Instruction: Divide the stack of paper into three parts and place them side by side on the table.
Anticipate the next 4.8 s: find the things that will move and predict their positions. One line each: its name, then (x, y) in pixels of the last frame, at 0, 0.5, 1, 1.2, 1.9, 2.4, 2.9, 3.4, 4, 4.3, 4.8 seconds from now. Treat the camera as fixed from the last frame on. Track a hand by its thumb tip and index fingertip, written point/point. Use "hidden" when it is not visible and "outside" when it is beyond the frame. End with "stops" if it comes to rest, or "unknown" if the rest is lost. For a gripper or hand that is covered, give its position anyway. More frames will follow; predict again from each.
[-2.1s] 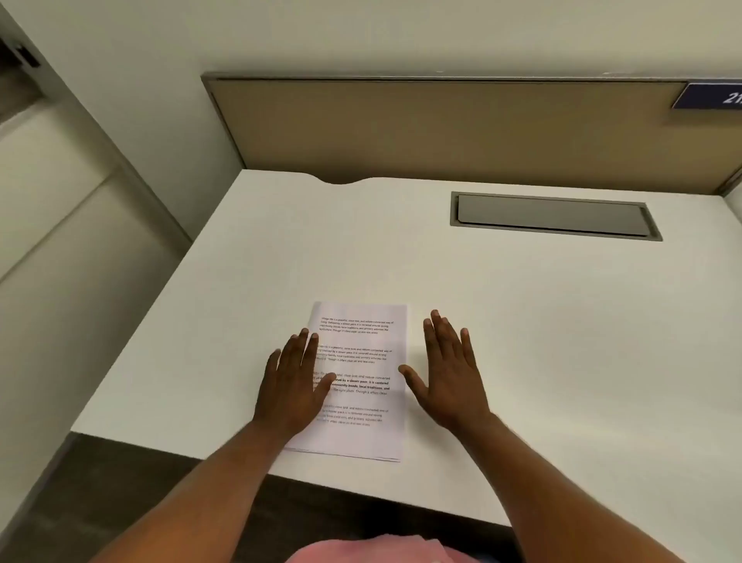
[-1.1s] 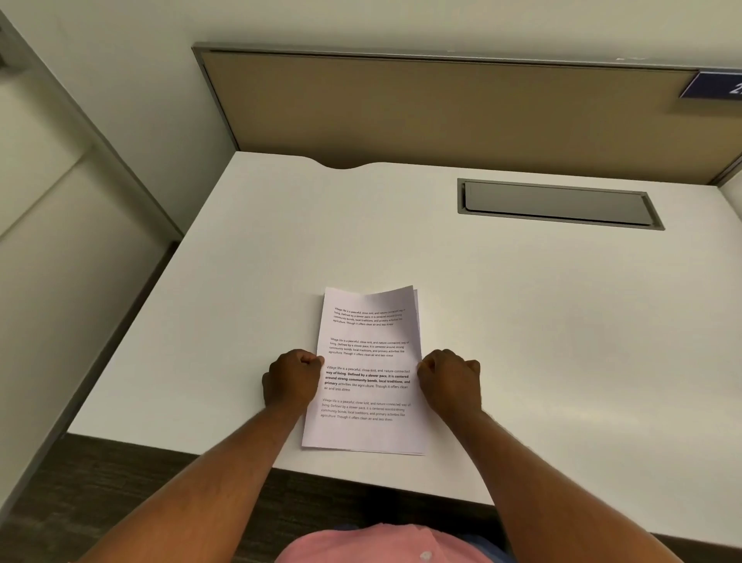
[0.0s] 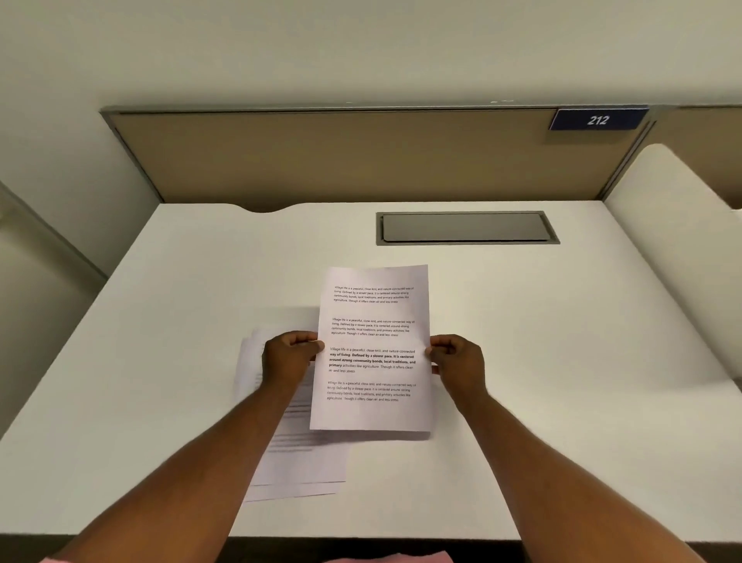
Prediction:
printed paper sheets: (373, 347) (517, 339) (592, 335) (597, 335) (589, 335) (596, 332) stops
printed paper sheets: (296, 412) (296, 412) (296, 412) (296, 412) (296, 412) (296, 412) (296, 412) (296, 412) (295, 402) (309, 389) (359, 360)
left hand: (327, 347)/(324, 340) (476, 338)/(468, 329) (559, 333)/(547, 323) (564, 331)/(554, 321) (553, 333)/(543, 321) (509, 343)/(498, 316) (381, 374)/(377, 335) (275, 387)/(252, 367) (251, 378)/(237, 371) (260, 373)/(258, 370) (319, 341)/(316, 336)
right hand: (436, 355)/(434, 347) (581, 343)/(584, 335) (661, 335)/(666, 326) (661, 332)/(666, 323) (666, 327)/(666, 319) (584, 341)/(606, 308) (448, 366)/(468, 328) (343, 393)/(361, 362) (332, 396)/(348, 368) (353, 371)/(367, 350) (416, 350)/(423, 334)

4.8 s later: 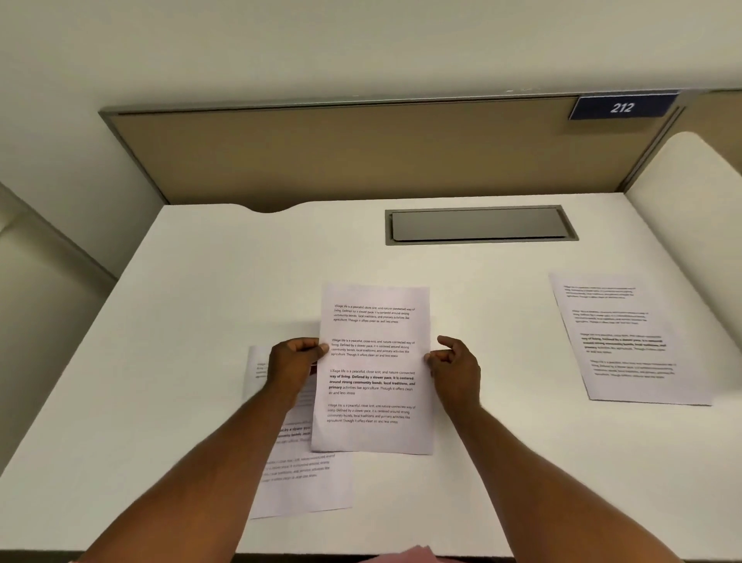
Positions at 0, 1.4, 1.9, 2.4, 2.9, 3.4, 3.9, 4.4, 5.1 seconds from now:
printed paper sheets: (373, 368) (496, 332) stops
printed paper sheets: (296, 435) (296, 435) (296, 435) (296, 435) (296, 435) (291, 419) (297, 416) (314, 377) (365, 324)
left hand: (331, 349)/(329, 345) (456, 316)/(446, 311) (445, 329)/(423, 308) (390, 371)/(367, 335) (298, 410)/(270, 379) (260, 412)/(225, 392) (256, 384)/(252, 381) (277, 352)/(274, 345) (331, 299)/(322, 305)
right hand: (433, 357)/(440, 341) (550, 319)/(547, 302) (520, 334)/(530, 306) (450, 371)/(469, 330) (362, 404)/(381, 362) (338, 412)/(348, 383) (346, 398)/(356, 374) (364, 350)/(376, 330) (410, 314)/(419, 306)

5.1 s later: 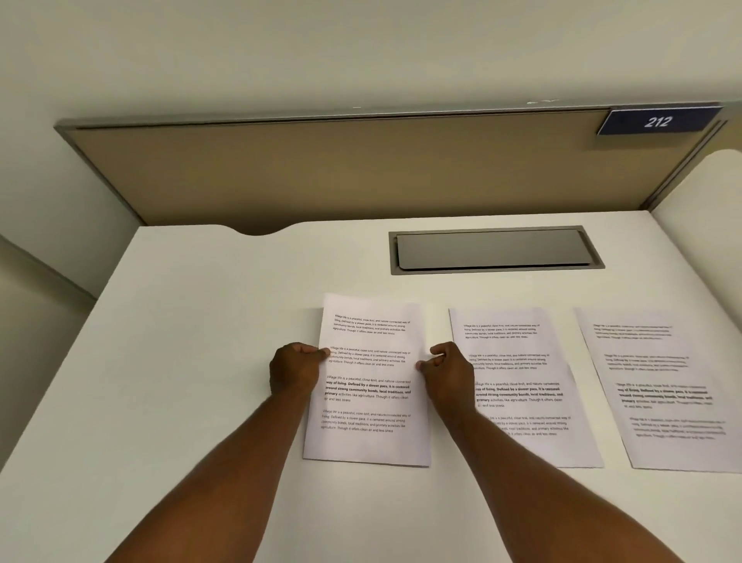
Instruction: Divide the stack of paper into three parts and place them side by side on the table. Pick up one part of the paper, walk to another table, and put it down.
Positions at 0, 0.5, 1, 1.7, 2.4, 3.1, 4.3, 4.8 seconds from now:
printed paper sheets: (518, 383) (518, 383) (518, 383) (518, 383) (527, 386) (556, 392) outside outside
left hand: (330, 350)/(320, 356) (330, 358)/(315, 358) (374, 390)/(347, 353) (476, 400)/(442, 359) (482, 388)/(469, 383) (502, 387)/(499, 374) (676, 484)/(677, 477) outside
right hand: (421, 366)/(430, 356) (422, 365)/(434, 352) (427, 394)/(454, 351) (521, 405)/(544, 362) (583, 381)/(584, 356) (630, 385)/(622, 363) outside outside

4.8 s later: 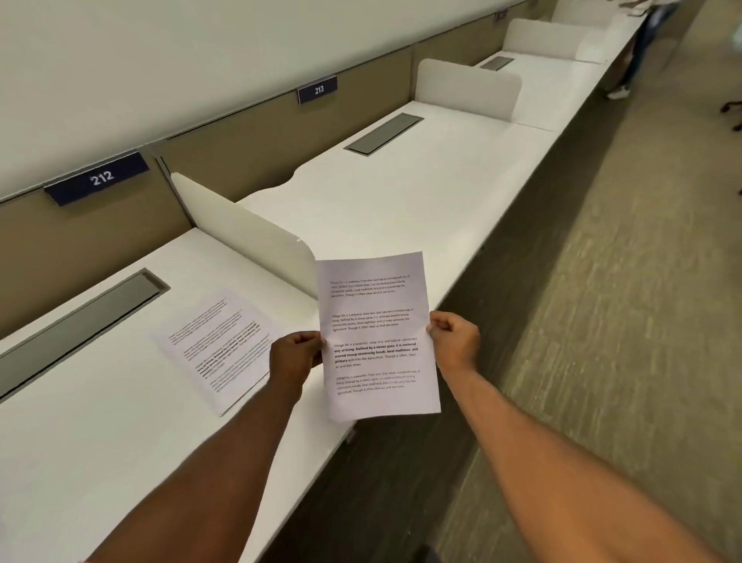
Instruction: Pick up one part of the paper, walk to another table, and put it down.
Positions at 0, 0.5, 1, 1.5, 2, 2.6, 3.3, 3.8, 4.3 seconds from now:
printed paper sheets: (377, 337) (493, 279) (567, 201) (611, 153) (626, 109) (618, 78) (580, 64) (564, 71) (564, 75)
left hand: (324, 346)/(324, 342) (452, 273)/(454, 270) (528, 194)/(529, 192) (584, 141)/(585, 141) (601, 106)/(601, 105) (598, 78)/(598, 77) (568, 71)/(567, 69) (556, 77)/(554, 76) (559, 81)/(555, 81)
right hand: (430, 329)/(429, 319) (542, 274)/(543, 266) (610, 206)/(612, 201) (649, 155)/(653, 148) (655, 111)/(656, 106) (640, 76)/(639, 72) (590, 60)/(588, 58) (566, 68)/(562, 67) (565, 73)/(560, 73)

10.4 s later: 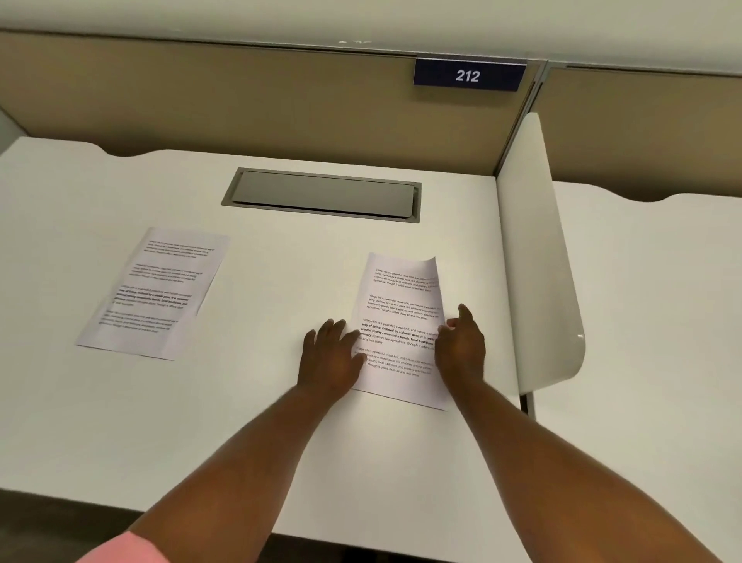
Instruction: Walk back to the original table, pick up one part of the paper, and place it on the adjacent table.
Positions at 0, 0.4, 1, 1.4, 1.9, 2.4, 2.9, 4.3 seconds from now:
printed paper sheets: (400, 329) (396, 324) (404, 321) (419, 351) (459, 453) (524, 495) outside outside
left hand: (362, 351)/(355, 329) (347, 326)/(330, 303) (348, 314)/(344, 314) (355, 350)/(355, 344) (423, 481)/(419, 461) outside/(488, 548) outside outside
right hand: (450, 330)/(463, 309) (456, 329)/(445, 313) (467, 334)/(465, 321) (494, 371)/(498, 361) (601, 511)/(614, 502) (597, 506)/(599, 466) outside outside

